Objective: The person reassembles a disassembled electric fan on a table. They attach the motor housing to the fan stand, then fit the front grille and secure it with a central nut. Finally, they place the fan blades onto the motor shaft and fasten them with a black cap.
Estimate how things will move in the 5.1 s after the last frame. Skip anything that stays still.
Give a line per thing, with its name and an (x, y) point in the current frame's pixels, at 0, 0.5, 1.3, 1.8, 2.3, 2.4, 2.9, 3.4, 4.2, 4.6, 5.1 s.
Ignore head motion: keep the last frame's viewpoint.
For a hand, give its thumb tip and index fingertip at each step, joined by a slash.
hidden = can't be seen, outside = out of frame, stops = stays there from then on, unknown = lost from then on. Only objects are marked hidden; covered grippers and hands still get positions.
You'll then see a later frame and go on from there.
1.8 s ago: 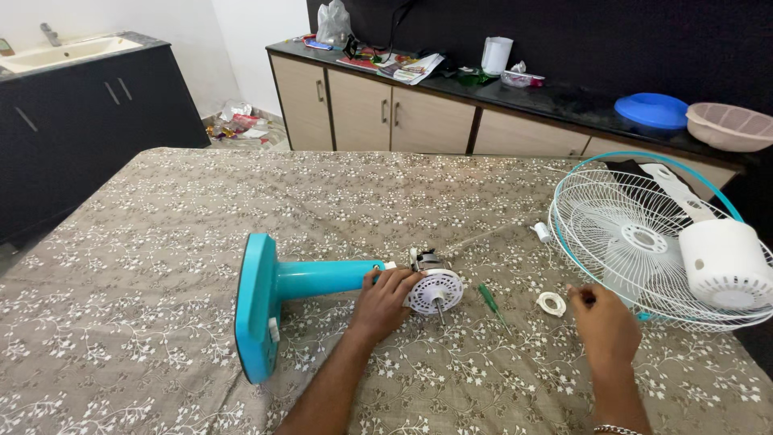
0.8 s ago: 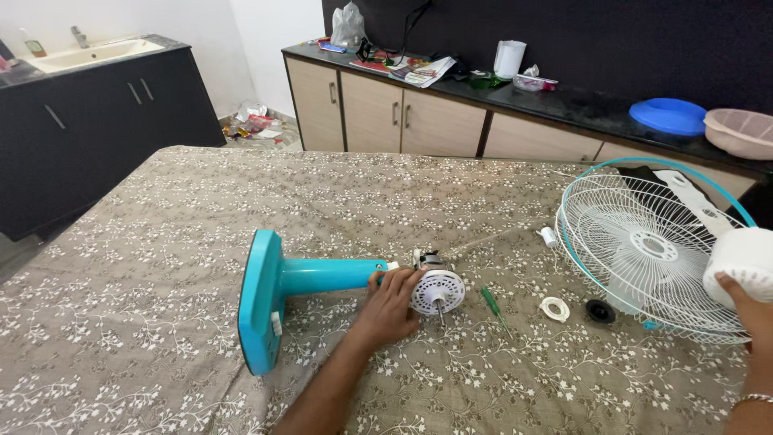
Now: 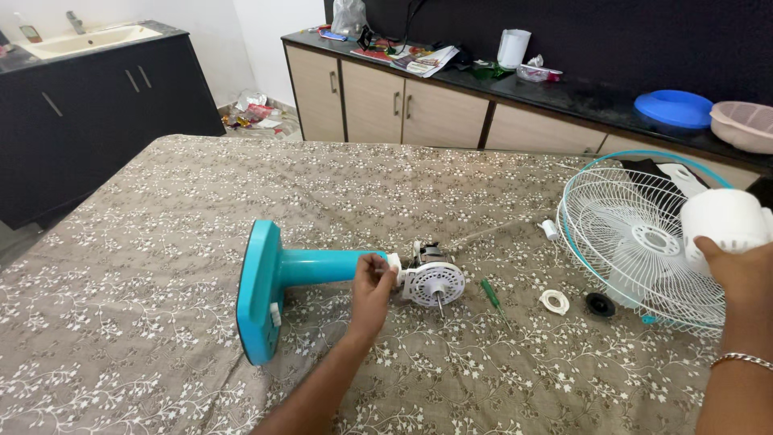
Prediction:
teal fan stand with motor: (324, 266) (324, 266) (324, 266) (324, 266) (324, 264) (325, 262) (316, 249) (307, 237) (300, 231) (310, 234) (315, 232)
white plastic motor housing: (725, 228) (486, 237) (474, 264) (505, 234) (516, 239) (509, 241) (506, 247) (466, 266) (481, 261) (454, 266) (454, 276)
left hand: (395, 268)/(384, 263) (394, 246)/(387, 212) (427, 303)/(463, 274) (394, 282)/(378, 281) (358, 244)/(373, 255) (357, 242)/(371, 248) (351, 240)/(367, 237) (338, 235)/(353, 229) (325, 235)/(345, 226) (337, 243)/(356, 233) (346, 246)/(366, 238)
right hand: (688, 238)/(765, 226) (511, 290)/(528, 206) (521, 229)/(485, 239) (558, 231)/(530, 213) (569, 238)/(532, 228) (558, 238)/(529, 230) (551, 239)/(520, 232) (518, 272)/(483, 251) (519, 243)/(499, 242) (487, 247)/(466, 256) (482, 248)/(474, 253)

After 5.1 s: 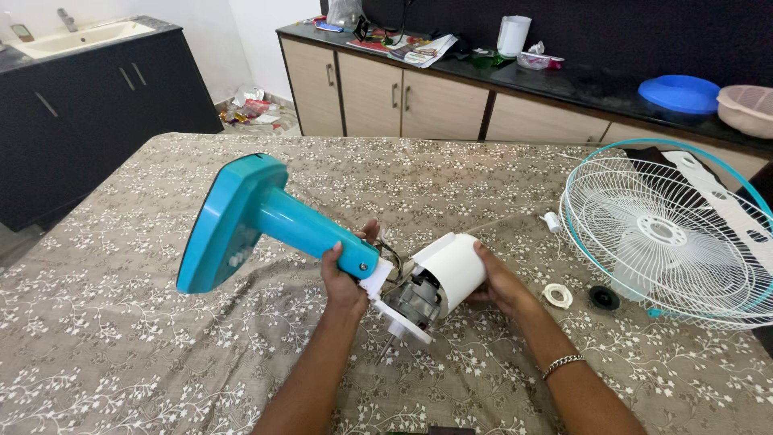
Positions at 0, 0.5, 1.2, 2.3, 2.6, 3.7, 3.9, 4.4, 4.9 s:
teal fan stand with motor: (307, 231) (301, 235) (310, 236) (308, 227) (314, 218) (311, 246) (313, 249) (324, 253) (324, 261)
white plastic motor housing: (451, 272) (453, 271) (436, 287) (415, 288) (414, 291) (422, 263) (425, 262) (435, 280) (433, 295)
left hand: (340, 244)/(360, 236) (328, 249)/(353, 239) (335, 245)/(359, 240) (336, 233)/(360, 238) (346, 224)/(366, 237) (336, 237)/(348, 242) (336, 238)/(344, 245) (347, 239)/(366, 239) (371, 272)/(364, 275)
right hand: (479, 244)/(471, 249) (485, 245)/(475, 246) (466, 265)/(453, 257) (443, 262)/(429, 244) (438, 262)/(423, 247) (450, 258)/(430, 238) (454, 318)/(435, 243) (435, 315)/(448, 244) (443, 302)/(451, 240)

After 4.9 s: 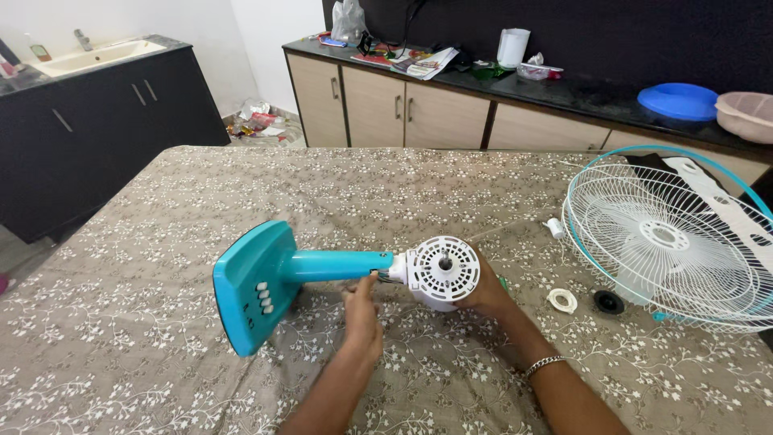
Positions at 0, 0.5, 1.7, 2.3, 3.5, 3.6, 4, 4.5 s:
white plastic motor housing: (437, 298) (441, 298) (444, 289) (450, 297) (443, 285) (442, 283) stops
left hand: (376, 276)/(369, 279) (421, 300)/(416, 246) (421, 313)/(413, 248) (427, 303)/(419, 247) (421, 274)/(424, 254) (420, 274)/(423, 252) (418, 266)/(423, 251) (421, 267)/(423, 250)
right hand: (447, 306)/(454, 244) (447, 304)/(457, 241) (449, 310)/(469, 246) (450, 308)/(479, 243) (440, 282)/(473, 242) (441, 280)/(471, 245) (432, 276)/(434, 258) (432, 271)/(436, 257)

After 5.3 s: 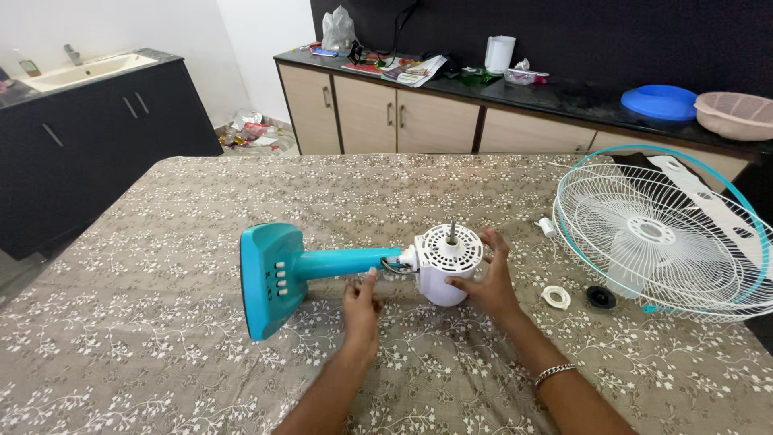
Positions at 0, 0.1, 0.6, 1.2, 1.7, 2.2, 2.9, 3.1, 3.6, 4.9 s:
teal fan stand with motor: (339, 262) (339, 263) (336, 267) (324, 244) (328, 275) (328, 282) (327, 279) (327, 278) (325, 282) (320, 307)
white plastic motor housing: (443, 285) (442, 286) (440, 283) (441, 267) (436, 285) (434, 292) (439, 285) (439, 283) (440, 287) (449, 298)
left hand: (373, 277)/(368, 287) (375, 282)/(369, 281) (351, 269)/(344, 264) (337, 239)/(339, 231) (343, 268)/(341, 267) (390, 281)/(376, 319) (420, 282)/(408, 235) (418, 276)/(408, 233) (421, 283)/(415, 240) (446, 329)/(440, 252)
right hand: (448, 283)/(493, 228) (451, 282)/(497, 225) (434, 289)/(479, 236) (435, 274)/(485, 220) (430, 290)/(467, 235) (429, 302)/(470, 243) (432, 305)/(464, 249) (431, 304)/(463, 249) (433, 307)/(464, 251) (444, 301)/(460, 258)

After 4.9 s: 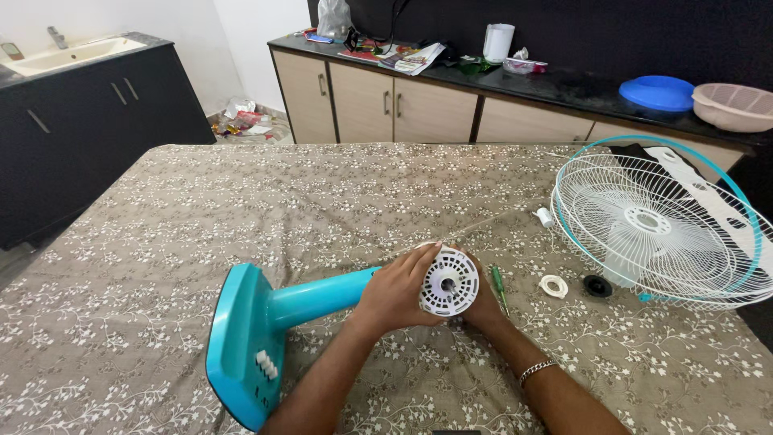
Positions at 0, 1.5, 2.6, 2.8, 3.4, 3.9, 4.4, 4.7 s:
teal fan stand with motor: (314, 298) (317, 268) (321, 259) stops
white plastic motor housing: (444, 290) (435, 244) (432, 236) (432, 240) (434, 246) stops
white wire rear fan grille: (646, 220) (646, 220) (650, 228) (651, 228) (631, 169) (462, 220) (442, 246) (438, 247)
left hand: (441, 322)/(436, 245) (424, 297)/(421, 230) (414, 289)/(420, 229) (416, 285)/(419, 223) (420, 288)/(421, 226) (423, 264)/(414, 224) (412, 271)/(407, 231) (408, 267)/(406, 230)
right hand: (439, 292)/(457, 250) (429, 283)/(453, 236) (609, 270)/(616, 260) (611, 277)/(615, 262) (598, 283)/(612, 282) (527, 368)/(532, 370) (503, 373)/(499, 369) (504, 383)/(494, 333)

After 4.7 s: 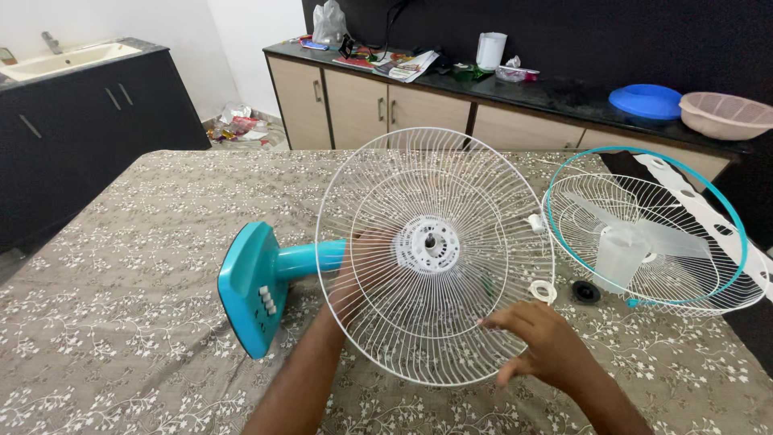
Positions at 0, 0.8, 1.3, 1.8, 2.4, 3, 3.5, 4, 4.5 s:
left hand: (403, 266)/(401, 230) (333, 203)/(339, 192) (321, 205)/(330, 197) (315, 270)/(308, 253) (313, 261)/(307, 239) (420, 265)/(409, 237) (433, 253)/(430, 246) (431, 260)/(431, 252) (428, 257)/(430, 246)
right hand: (497, 379)/(487, 329) (424, 249)/(426, 241) (423, 245)/(423, 239) (424, 242)/(422, 236) (426, 244)/(421, 239) (426, 242)/(428, 225) (501, 222)/(546, 187) (534, 210)/(540, 207) (583, 199)/(547, 201)

